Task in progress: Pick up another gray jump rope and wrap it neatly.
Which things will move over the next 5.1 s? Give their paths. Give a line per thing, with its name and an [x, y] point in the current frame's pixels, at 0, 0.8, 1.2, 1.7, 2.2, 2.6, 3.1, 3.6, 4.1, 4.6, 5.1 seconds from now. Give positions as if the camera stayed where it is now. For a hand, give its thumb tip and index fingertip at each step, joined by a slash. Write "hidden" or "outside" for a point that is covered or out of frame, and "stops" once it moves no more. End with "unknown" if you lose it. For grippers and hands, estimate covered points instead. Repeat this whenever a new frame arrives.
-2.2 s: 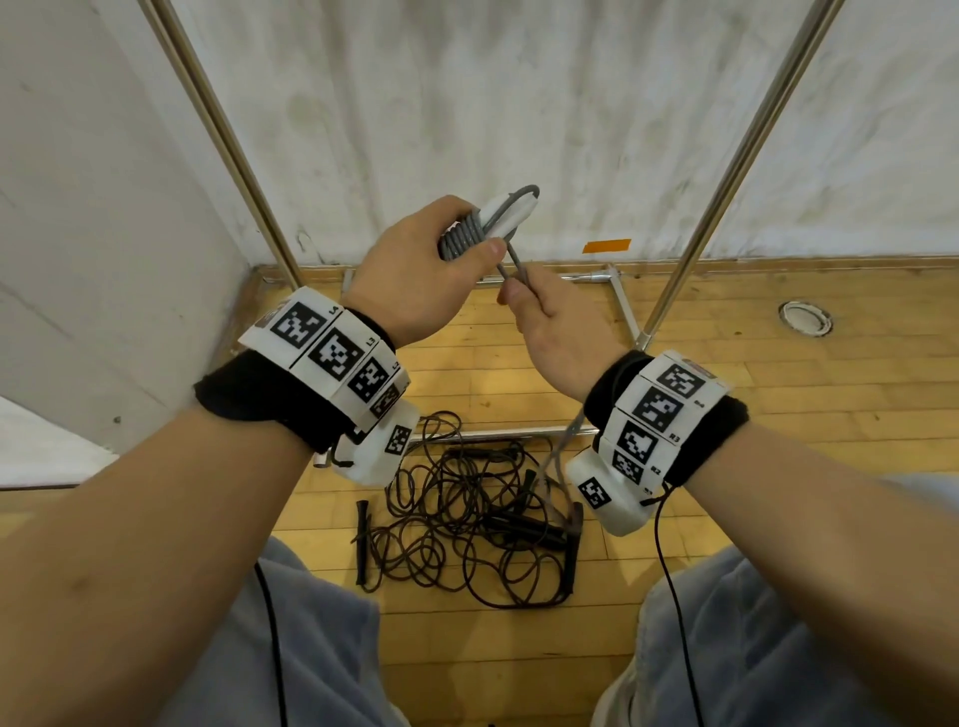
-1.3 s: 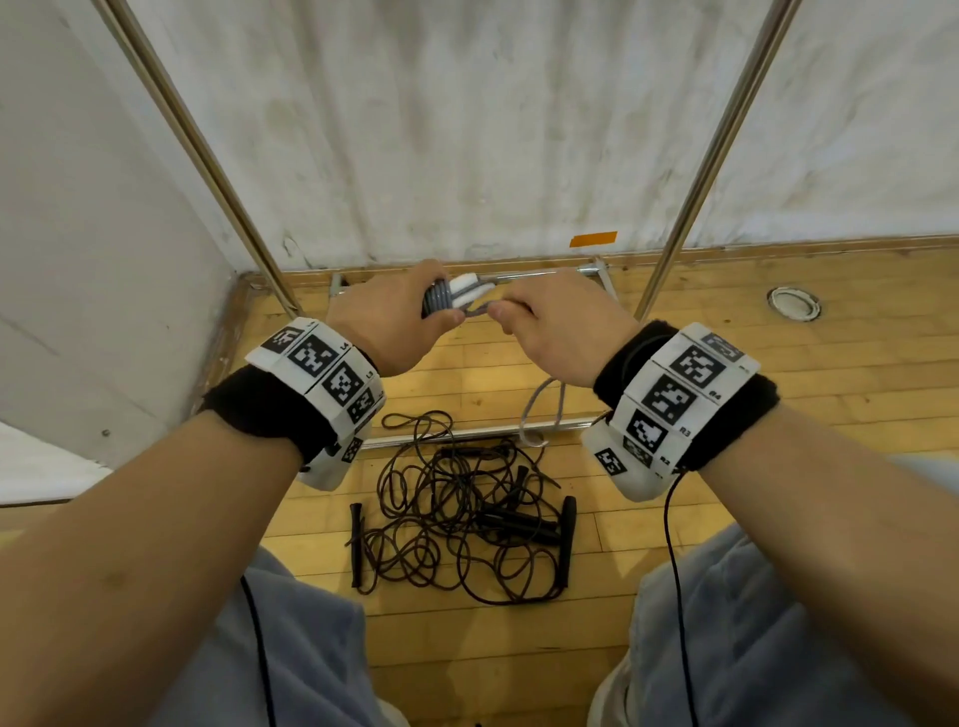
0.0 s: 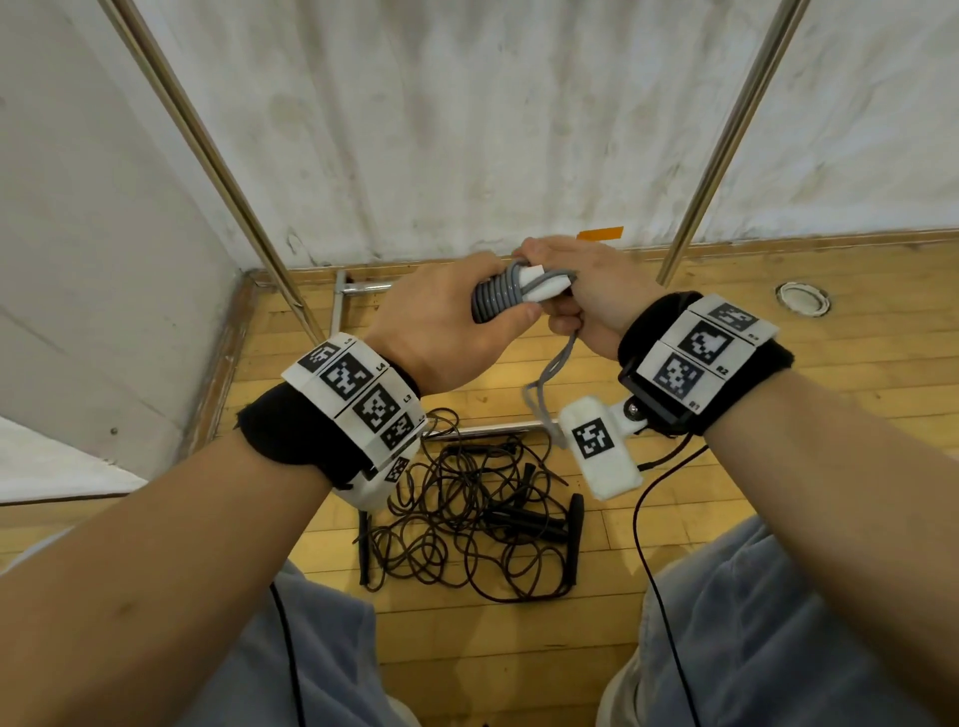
gray jump rope with white handles: [499, 294] [476, 263] [412, 255] [452, 285] [463, 298] [457, 241] [473, 263] [450, 251] [463, 312] [497, 319] [478, 250]
left hand: [536, 302]/[508, 293] [504, 260]/[487, 245] [439, 249]/[416, 282] [487, 225]/[486, 258] [507, 245]/[499, 274] [492, 211]/[478, 235] [507, 201]/[502, 238] [484, 246]/[462, 262] [491, 325]/[478, 320] [537, 333]/[525, 316] [516, 244]/[499, 265]
right hand: [524, 240]/[518, 269] [481, 320]/[477, 331] [583, 215]/[577, 195] [497, 258]/[499, 247] [536, 235]/[523, 158] [497, 257]/[479, 280] [495, 260]/[472, 274] [486, 290]/[499, 317] [504, 291]/[515, 315] [506, 272]/[515, 279] [508, 260]/[502, 284]

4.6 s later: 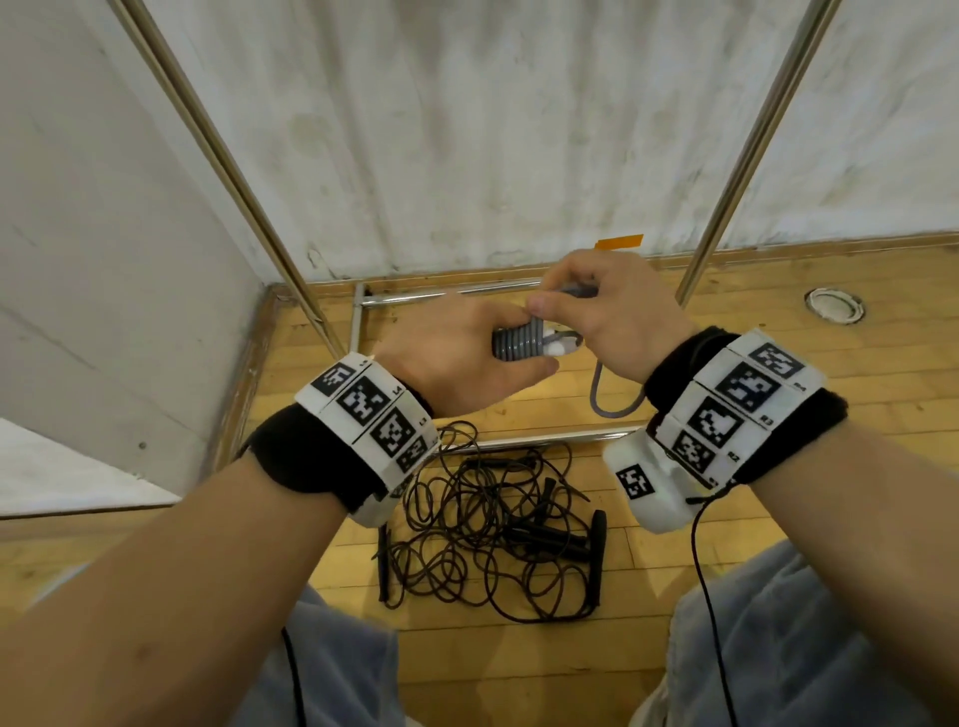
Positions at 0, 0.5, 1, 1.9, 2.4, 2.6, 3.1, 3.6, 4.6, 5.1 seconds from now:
gray jump rope with white handles: [517, 340] [497, 272] [483, 278] [510, 293] [522, 300] [508, 281] [507, 315] [500, 305] [496, 275] [496, 273]
left hand: [559, 355]/[546, 337] [536, 266]/[519, 287] [523, 268]/[496, 285] [531, 302]/[524, 301] [513, 250]/[523, 325] [492, 226]/[508, 291] [532, 316]/[523, 273] [539, 324]/[518, 271] [514, 265]/[501, 253] [517, 264]/[505, 259]
right hand: [526, 293]/[535, 300] [528, 281]/[522, 306] [523, 299]/[512, 323] [537, 305]/[532, 335] [531, 301]/[520, 319] [511, 301]/[506, 328] [547, 308]/[540, 332] [530, 306]/[533, 329] [539, 289]/[532, 309] [548, 287]/[534, 302]

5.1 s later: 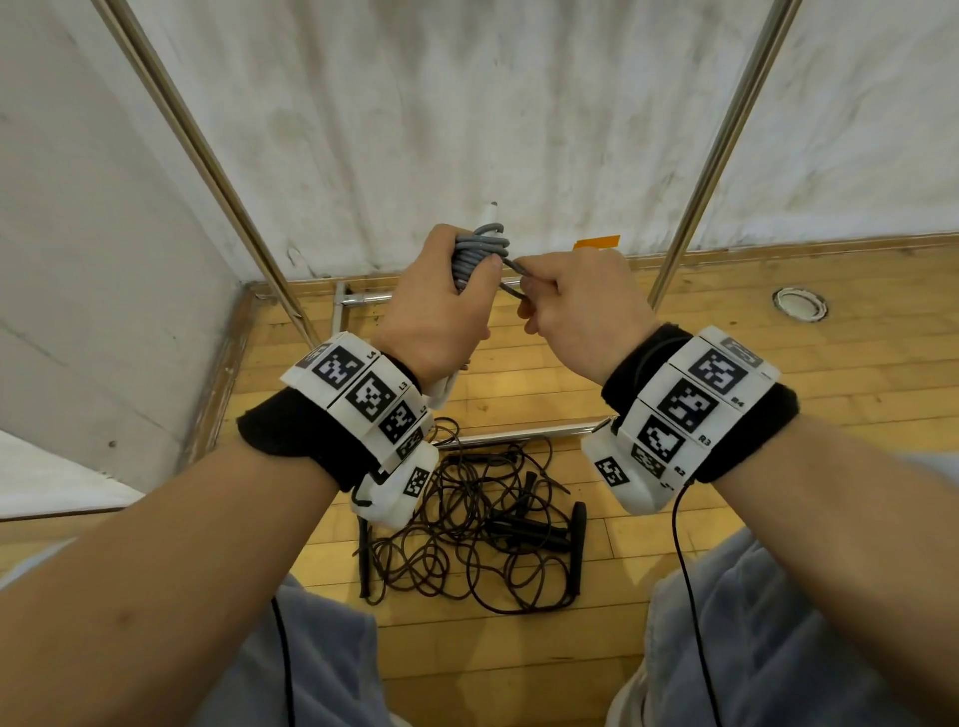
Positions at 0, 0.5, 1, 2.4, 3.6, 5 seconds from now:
gray jump rope with white handles: [475, 258] [479, 260] [487, 285] [480, 306] [473, 291] [494, 243]
left hand: [495, 248]/[484, 244] [492, 256]/[487, 241] [513, 314]/[493, 230] [502, 290]/[506, 255] [496, 256]/[496, 228] [498, 232]/[504, 225]
right hand: [526, 271]/[513, 288] [518, 273]/[514, 298] [504, 278]/[502, 297] [513, 288]/[525, 278] [491, 280]/[500, 257] [523, 237]/[513, 237]

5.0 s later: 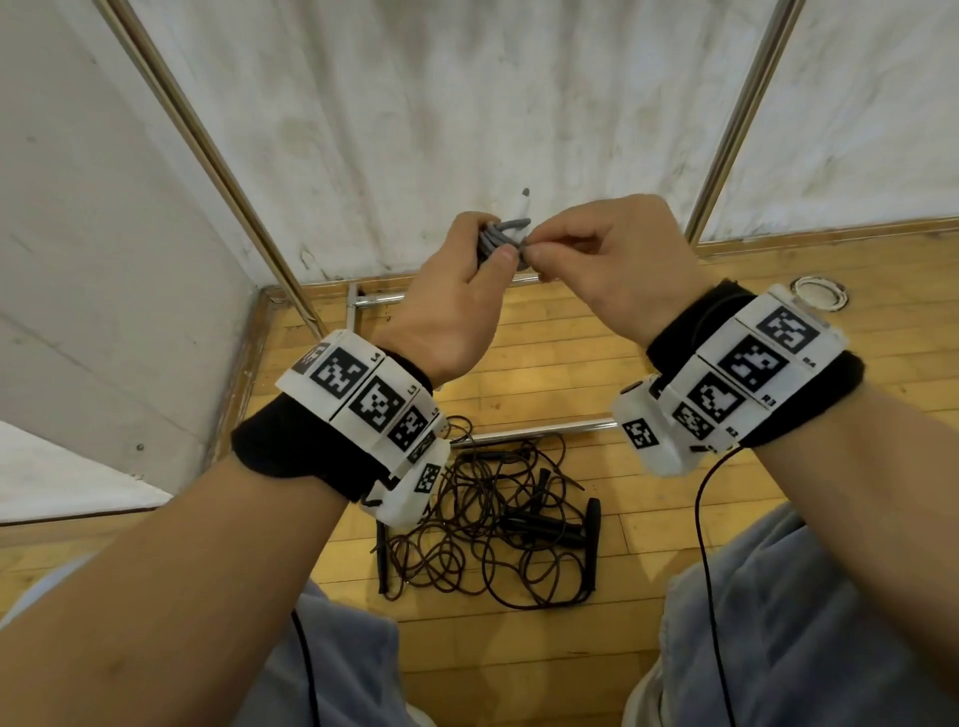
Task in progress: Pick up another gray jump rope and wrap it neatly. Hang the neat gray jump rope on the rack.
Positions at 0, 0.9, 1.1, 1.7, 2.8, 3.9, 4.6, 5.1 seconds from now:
gray jump rope with white handles: [499, 247] [502, 231] [505, 224] [500, 236] [479, 292] outside outside outside
left hand: [502, 236]/[509, 229] [519, 215]/[512, 216] [521, 214]/[509, 208] [537, 212]/[515, 224] [529, 242]/[509, 244] outside unknown
right hand: [528, 240]/[517, 241] [531, 231]/[537, 232] [535, 216]/[534, 233] [555, 216]/[542, 222] [533, 234]/[520, 255] outside unknown

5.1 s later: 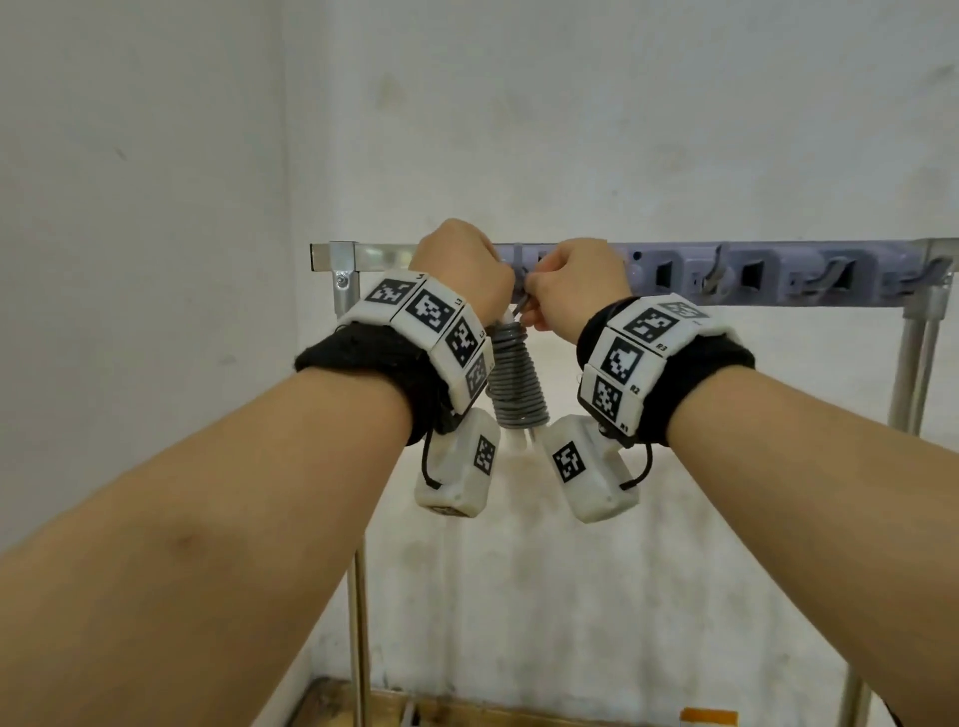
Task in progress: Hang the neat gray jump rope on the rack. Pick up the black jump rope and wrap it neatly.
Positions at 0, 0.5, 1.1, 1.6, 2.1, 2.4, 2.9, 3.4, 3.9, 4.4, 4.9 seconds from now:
gray jump rope with white handles: [515, 375] [529, 392] hidden hidden hidden hidden hidden hidden hidden hidden hidden
left hand: [493, 269]/[507, 277] [541, 345]/[539, 316] outside outside outside outside outside outside outside outside outside
right hand: [533, 278]/[525, 283] [571, 385]/[567, 394] outside outside outside outside outside outside outside outside outside

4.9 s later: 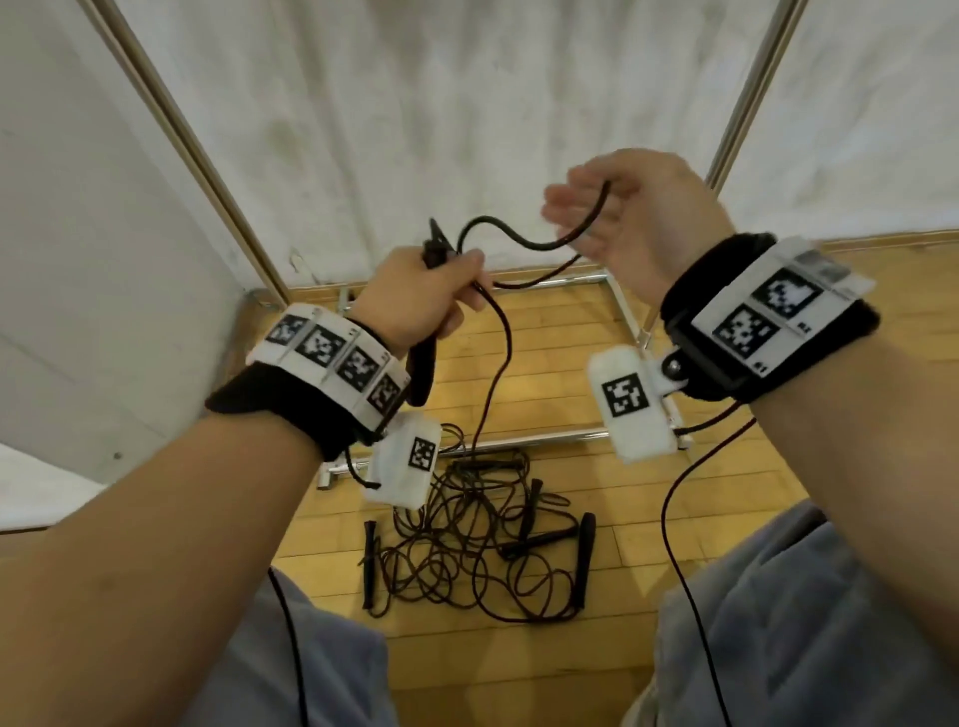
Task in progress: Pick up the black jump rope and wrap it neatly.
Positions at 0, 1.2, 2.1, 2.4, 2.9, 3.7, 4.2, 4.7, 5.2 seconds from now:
black jump rope: [426, 330] [426, 331] [480, 340] [465, 352] [489, 361] [380, 318] [453, 318] [366, 279] [469, 341]
left hand: [476, 248]/[486, 285] [482, 254]/[490, 288] [521, 337]/[506, 373] [530, 332]/[534, 302] [528, 370]/[509, 392] [424, 239]/[429, 244] [490, 306]/[492, 337] [360, 158]/[392, 186] [515, 349]/[516, 365]
right hand: [588, 152]/[566, 176] [547, 189]/[538, 205] [614, 99]/[577, 134] [560, 180]/[549, 190] [636, 97]/[625, 98] [503, 269]/[499, 282] [611, 135]/[571, 164] [479, 403]/[486, 429] [594, 121]/[564, 159]

